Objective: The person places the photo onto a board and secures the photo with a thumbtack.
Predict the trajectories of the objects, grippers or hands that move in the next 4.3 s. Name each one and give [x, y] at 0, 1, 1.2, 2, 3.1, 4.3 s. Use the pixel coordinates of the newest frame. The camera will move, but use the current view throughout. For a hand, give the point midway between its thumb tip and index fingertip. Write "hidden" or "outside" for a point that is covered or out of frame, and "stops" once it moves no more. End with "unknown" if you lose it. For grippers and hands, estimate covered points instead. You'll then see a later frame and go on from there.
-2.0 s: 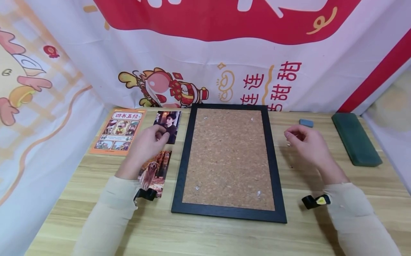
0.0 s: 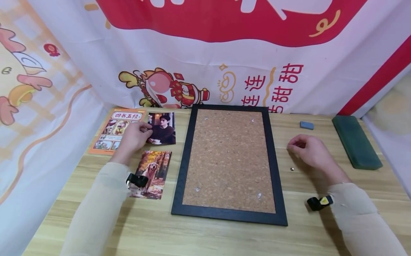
photo of a man in a dark sweater: [161, 128] [167, 127] [173, 129] [203, 127] [225, 129] [228, 129]
small metal thumbtack: hidden [286, 140] [286, 137] [275, 128] [255, 122] [236, 114]
left hand: [150, 129] [154, 127] [159, 126] [189, 124] [211, 125] [216, 124]
right hand: [285, 146] [283, 139] [282, 137] [272, 131] [253, 124] [235, 116]

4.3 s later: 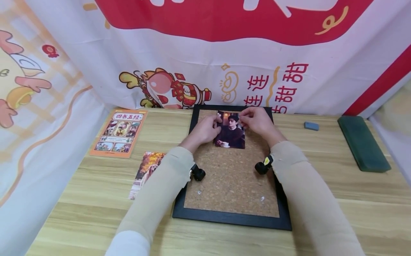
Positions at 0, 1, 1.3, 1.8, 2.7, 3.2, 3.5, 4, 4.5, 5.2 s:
small metal thumbtack: [239, 115] [230, 111] stops
left hand: [218, 125] [219, 125] [219, 125] [219, 125] [220, 126] [220, 124] [216, 123] [203, 125] [188, 134] [155, 154]
right hand: [237, 117] [227, 111] [227, 112] [227, 114] [231, 114] [236, 115] [238, 116] [251, 123] [269, 132] [293, 155]

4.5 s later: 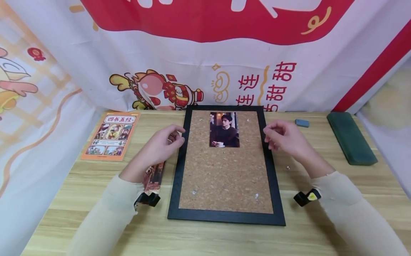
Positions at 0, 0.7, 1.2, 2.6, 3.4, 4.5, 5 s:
photo of a golden retriever: [151, 178] [151, 178] [146, 180] [141, 176] [167, 172] [213, 174] [222, 173]
small metal thumbtack: [288, 168] [288, 168] [289, 168] [286, 168] [279, 161] [255, 155] [241, 153]
left hand: [181, 134] [148, 156] [138, 173] [129, 170] [150, 164] [195, 165] [206, 167]
right hand: [261, 130] [285, 152] [287, 166] [282, 166] [275, 162] [251, 158] [238, 156]

